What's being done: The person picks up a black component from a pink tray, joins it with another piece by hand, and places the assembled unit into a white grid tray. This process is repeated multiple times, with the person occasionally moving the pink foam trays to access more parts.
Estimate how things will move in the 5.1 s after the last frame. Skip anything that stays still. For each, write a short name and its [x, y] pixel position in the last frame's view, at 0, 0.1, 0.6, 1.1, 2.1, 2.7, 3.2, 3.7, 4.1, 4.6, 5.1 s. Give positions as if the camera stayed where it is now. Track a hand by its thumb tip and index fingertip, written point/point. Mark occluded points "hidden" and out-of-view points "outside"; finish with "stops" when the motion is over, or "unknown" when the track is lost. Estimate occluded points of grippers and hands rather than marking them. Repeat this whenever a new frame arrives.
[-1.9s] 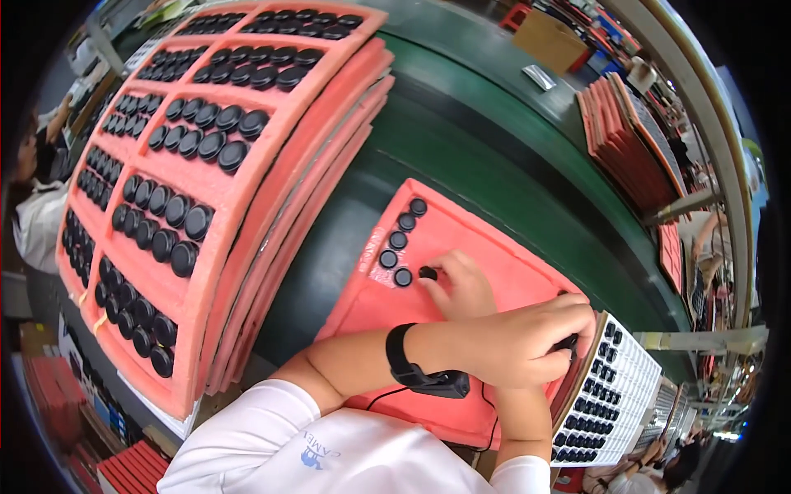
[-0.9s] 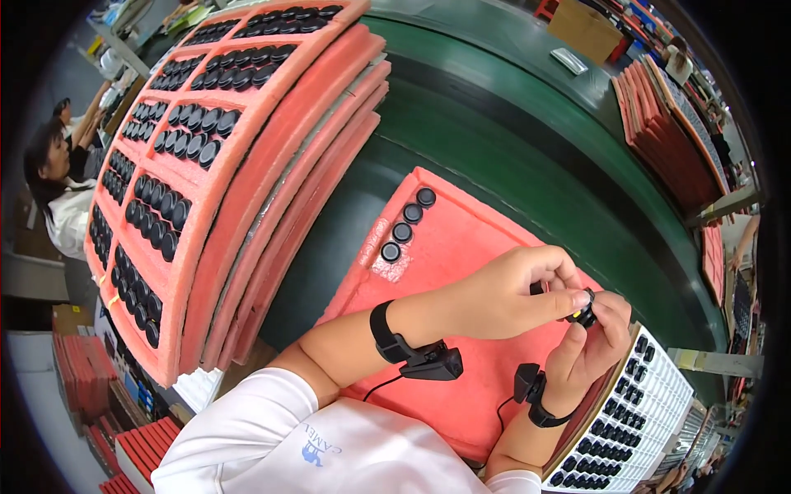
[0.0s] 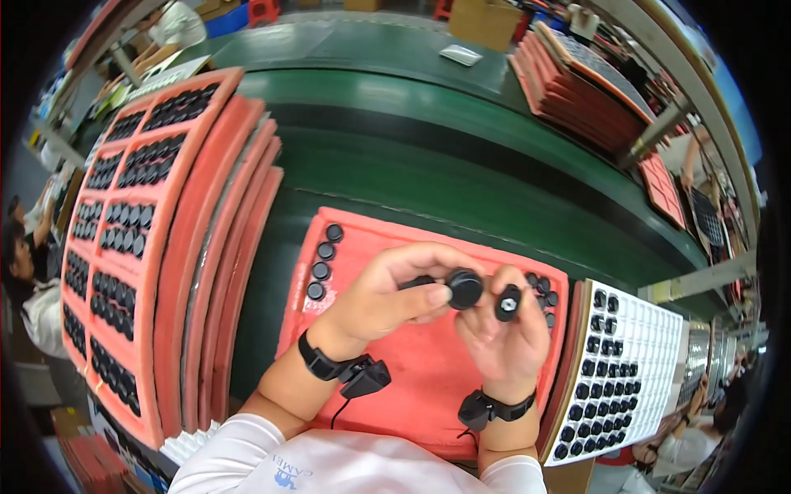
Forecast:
round black component: [463, 288] [465, 288] [467, 303] [476, 322] [480, 333] [473, 317] [487, 304] [567, 381] [626, 335] stops
stack of black clips: [418, 284] [419, 284] [423, 304] [432, 322] [436, 332] [425, 313] [430, 293] [448, 276] [449, 274] [456, 274] [474, 292]
black clip with white logo: [508, 303] [504, 300] [508, 306] [485, 321] [485, 332] [480, 315] [481, 294] [562, 370] [627, 332] hidden hidden
left hand: [444, 295]/[469, 269] [448, 292]/[471, 268] [458, 324]/[459, 279] [458, 343]/[472, 304] [461, 353]/[475, 314] [462, 342]/[460, 294] [464, 309]/[465, 270] [450, 285]/[464, 258] [454, 286]/[463, 254] [462, 288]/[472, 253] [472, 308]/[487, 268]
right hand: [544, 294]/[504, 292] [532, 286]/[500, 282] [531, 301]/[501, 287] [498, 311]/[486, 293] [497, 315]/[490, 291] [467, 330]/[484, 290] [475, 311]/[490, 283] [558, 385]/[568, 373] [626, 337]/[633, 332] [621, 328]/[632, 319] [499, 306]/[495, 277]

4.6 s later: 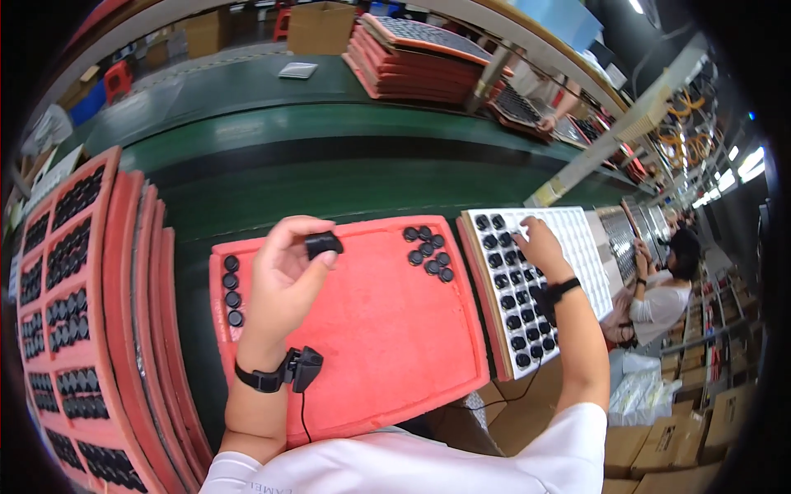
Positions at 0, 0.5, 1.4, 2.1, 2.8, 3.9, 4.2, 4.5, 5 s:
round black component: [236, 317] [236, 317] [224, 319] [320, 259] [330, 253] [354, 272] [353, 275] [352, 277] [340, 270]
stack of black clips: [323, 245] [344, 253] [343, 264] [291, 277] [302, 276] [327, 291] [328, 291] [326, 292] [313, 288]
black clip with white logo: hidden hidden [248, 309] [343, 262] [379, 254] [368, 275] [371, 276] [380, 272] [358, 272]
left hand: [333, 254]/[327, 223] [347, 265]/[343, 229] [348, 275]/[358, 264] [339, 285]/[330, 246] [340, 285]/[330, 247] [368, 305]/[353, 261] [369, 309]/[356, 262] [370, 308]/[354, 263] [361, 301]/[341, 257]
right hand: [516, 237]/[523, 226] [370, 255]/[357, 235] [253, 318]/[241, 303] [351, 281]/[350, 255] [398, 231]/[367, 237] [373, 259]/[357, 246] [378, 262]/[362, 250] [379, 254]/[362, 248] [377, 278]/[364, 242]

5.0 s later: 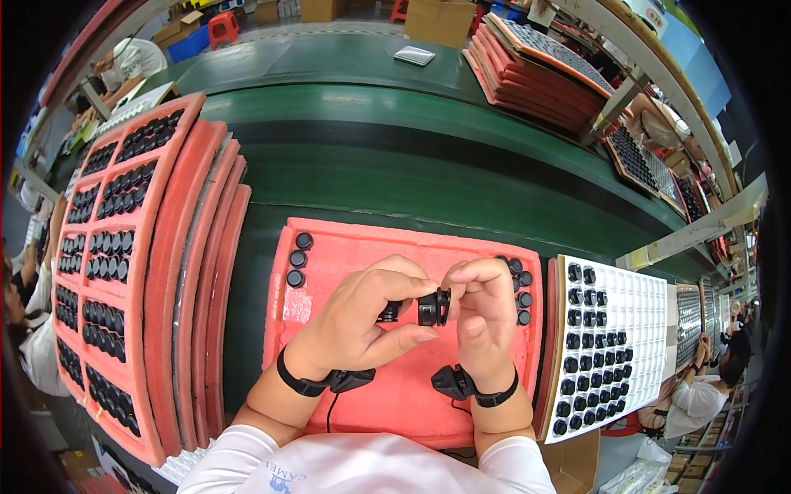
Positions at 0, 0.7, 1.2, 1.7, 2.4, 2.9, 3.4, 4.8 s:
round black component: [428, 309] [423, 298] [507, 240] [603, 277] stops
round black component: [295, 278] [295, 278] [295, 278] [295, 278] [295, 278] [295, 278] [295, 278] [434, 273]
stack of black clips: [389, 310] [381, 297] [377, 258] [397, 266] [415, 265] [431, 272] [423, 258] [366, 258]
black clip with white logo: [444, 308] [440, 298] [512, 238] [605, 277] hidden hidden hidden hidden
left hand: [435, 339]/[431, 287] [432, 343]/[421, 273] [394, 277]/[394, 246] [407, 282]/[407, 251] [412, 282]/[420, 242] [417, 290]/[418, 240] [422, 290]/[421, 259] [395, 261]/[404, 250]
right hand: [464, 323]/[460, 274] [426, 318]/[438, 282] [508, 255]/[517, 236] [602, 279]/[609, 277] [522, 279]/[523, 255] [431, 288]/[428, 257] [416, 272]/[420, 241] [447, 276]/[454, 250]

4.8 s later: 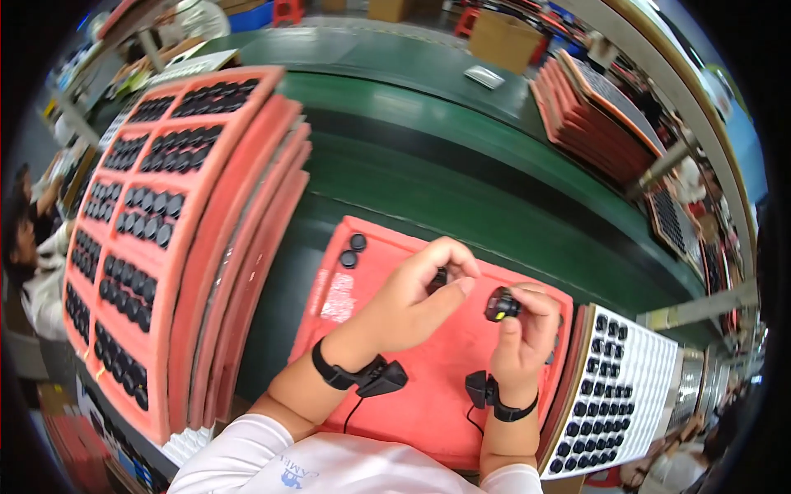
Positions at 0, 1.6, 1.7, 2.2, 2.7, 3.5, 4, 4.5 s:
round black component: [499, 306] [498, 334] [495, 333] [501, 341] [498, 339] [491, 318] [494, 324] [490, 340]
stack of black clips: [438, 279] [464, 325] [461, 323] [470, 332] [466, 330] [459, 311] [456, 301] [450, 313]
black clip with white logo: [509, 303] [507, 334] [524, 335] [526, 342] [525, 343] [499, 317] [500, 318] [488, 328]
left hand: [465, 287]/[475, 279] [481, 351]/[499, 316] [481, 351]/[497, 316] [487, 357]/[508, 326] [483, 357]/[503, 321] [488, 344]/[487, 296] [483, 345]/[493, 294] [478, 368]/[487, 316]
right hand: [508, 311]/[519, 288] [521, 320]/[515, 297] [533, 326]/[523, 304] [549, 324]/[528, 315] [539, 325]/[522, 307] [487, 337]/[502, 305] [502, 338]/[502, 307] [504, 338]/[487, 319]

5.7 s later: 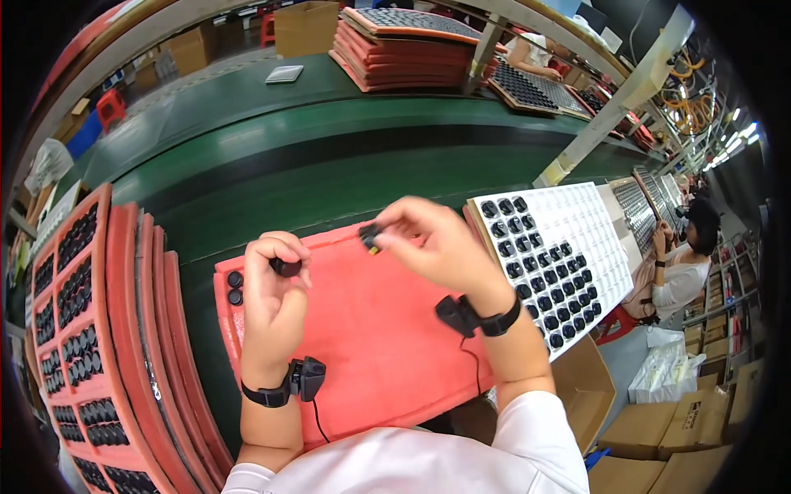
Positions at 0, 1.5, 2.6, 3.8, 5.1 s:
round black component: [371, 238] hidden hidden [527, 201] [527, 201]
round black component: [235, 296] [235, 296] [252, 282] [318, 262] [335, 286]
stack of black clips: [285, 266] [333, 257] [299, 250] hidden [320, 295]
black clip with white logo: hidden hidden [263, 271] [371, 253] [376, 277]
left hand: [306, 276]/[296, 246] [330, 272]/[319, 241] [305, 255]/[308, 229] [311, 273]/[326, 249] [356, 316]/[339, 278]
right hand: [380, 246]/[375, 234] [454, 195]/[450, 184] [272, 279]/[268, 263] [384, 223]/[356, 239] [381, 244]/[357, 248]

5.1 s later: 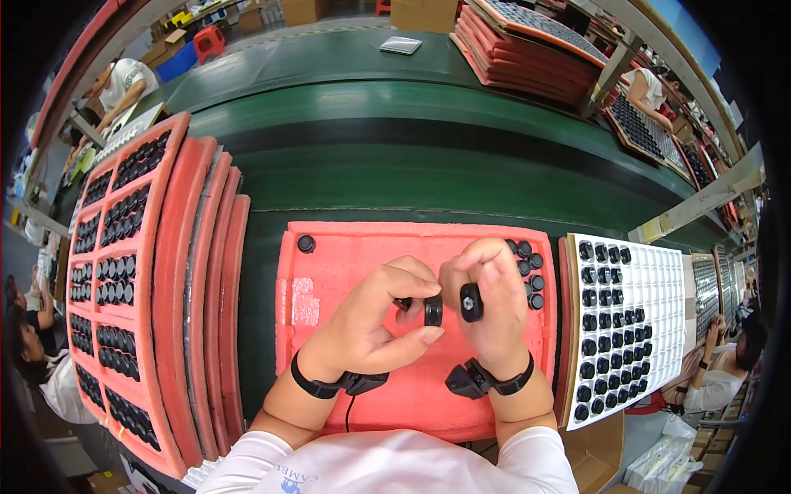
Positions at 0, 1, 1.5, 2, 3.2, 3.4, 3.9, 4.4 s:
round black component: [433, 311] [437, 314] [419, 297] [461, 258] [627, 272] [625, 261] [593, 305] hidden
stack of black clips: [403, 301] [409, 307] [391, 290] [385, 270] [397, 270] [400, 270] [344, 251] [313, 240]
black clip with white logo: [471, 303] [453, 312] [439, 295] [470, 241] [628, 270] hidden hidden hidden
left hand: [432, 334]/[431, 291] [438, 341]/[430, 296] [430, 329]/[412, 274] [424, 282]/[411, 236] [392, 251]/[416, 240] [386, 233]/[427, 232] [363, 210]/[404, 207] [389, 224]/[368, 199]
right hand: [488, 269]/[461, 264] [491, 275]/[461, 263] [427, 316]/[439, 275] [463, 257]/[471, 229] [628, 271]/[637, 267] [617, 254]/[630, 239] [398, 251]/[393, 224] [318, 244]/[320, 230]

